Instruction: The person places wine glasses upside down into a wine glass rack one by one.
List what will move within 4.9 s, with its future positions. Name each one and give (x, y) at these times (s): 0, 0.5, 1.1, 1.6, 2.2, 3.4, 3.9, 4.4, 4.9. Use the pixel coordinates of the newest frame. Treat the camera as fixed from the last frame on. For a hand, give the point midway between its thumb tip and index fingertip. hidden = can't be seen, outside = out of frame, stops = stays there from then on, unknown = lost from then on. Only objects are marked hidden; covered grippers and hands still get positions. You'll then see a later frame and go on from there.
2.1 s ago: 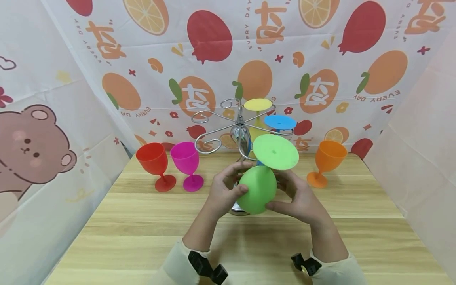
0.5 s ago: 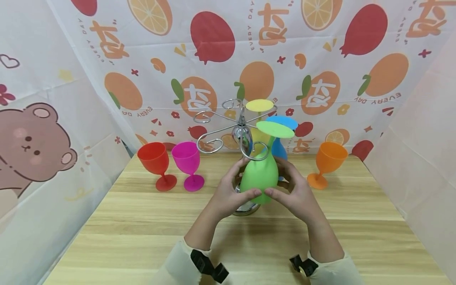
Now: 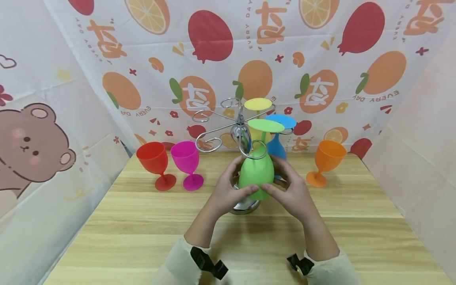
green plastic wine glass: (259, 166) (256, 164) (247, 165) (245, 166) (244, 168) (245, 168) (246, 170) (247, 171) (250, 172)
left hand: (242, 170) (238, 167) (231, 166) (230, 169) (229, 171) (231, 174) (232, 175) stops
right hand: (254, 171) (251, 168) (242, 169) (239, 173) (238, 175) (240, 177) (240, 179) (241, 181) (244, 181)

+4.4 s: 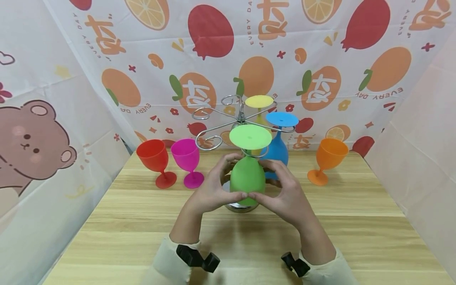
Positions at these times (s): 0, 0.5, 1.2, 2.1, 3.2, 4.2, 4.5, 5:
left hand: (233, 176) (236, 176) (238, 174) (239, 174) (239, 175) (240, 176) (239, 174) (227, 161)
right hand: (241, 180) (244, 180) (248, 179) (248, 179) (247, 179) (247, 177) (247, 177) (250, 174)

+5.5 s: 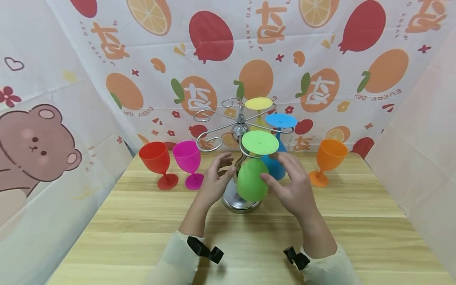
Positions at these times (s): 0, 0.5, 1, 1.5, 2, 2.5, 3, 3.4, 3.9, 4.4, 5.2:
green plastic wine glass: (254, 170) (254, 171) (254, 170) (253, 170) (260, 166) (270, 159) (274, 151) (274, 145) stops
orange plastic wine glass: (328, 162) (328, 162) (328, 162) (328, 162) (328, 162) (328, 162) (328, 162) (328, 162) (328, 162) (328, 162) (318, 165)
left hand: (222, 161) (230, 160) (233, 160) (232, 159) (234, 160) (232, 159) (233, 156) (233, 154) (233, 155) (233, 157) (234, 160)
right hand: (253, 166) (243, 156) (242, 151) (242, 148) (255, 148) (272, 141) (280, 129) (282, 122) (282, 120) (292, 128) (303, 142)

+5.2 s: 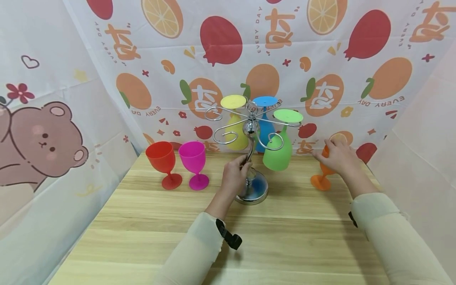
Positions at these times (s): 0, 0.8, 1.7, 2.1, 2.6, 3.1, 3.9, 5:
orange plastic wine glass: (326, 167) (327, 165) (325, 168) (317, 176) (301, 168) (293, 158) (283, 160) (280, 163)
left hand: (239, 161) (239, 161) (237, 161) (237, 161) (235, 161) (234, 162) (253, 170) (254, 170)
right hand: (308, 145) (311, 147) (311, 151) (302, 154) (293, 153) (290, 152) (283, 154) (278, 160)

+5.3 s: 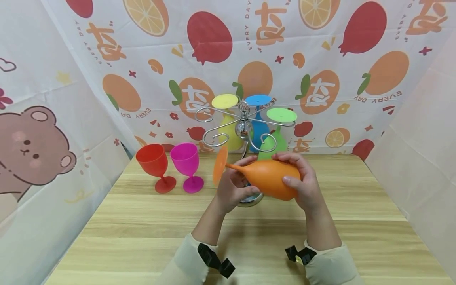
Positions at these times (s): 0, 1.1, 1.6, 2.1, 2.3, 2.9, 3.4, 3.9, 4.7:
orange plastic wine glass: (265, 176) (261, 177) (265, 173) (270, 163) (270, 162) (268, 160) (268, 159) (267, 158) (264, 156)
right hand: (269, 169) (255, 179) (258, 174) (263, 165) (263, 163) (266, 160) (265, 159) (264, 159) (261, 159)

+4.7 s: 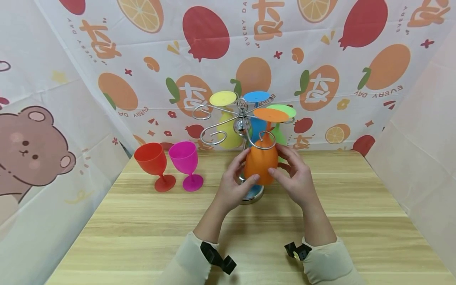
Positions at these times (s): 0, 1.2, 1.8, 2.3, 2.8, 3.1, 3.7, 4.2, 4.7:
orange plastic wine glass: (263, 154) (253, 157) (253, 158) (253, 161) (255, 162) (257, 162) stops
left hand: (242, 162) (233, 163) (233, 165) (233, 167) (234, 168) (237, 169) (242, 168) stops
right hand: (260, 157) (249, 163) (249, 165) (249, 168) (251, 170) (253, 170) stops

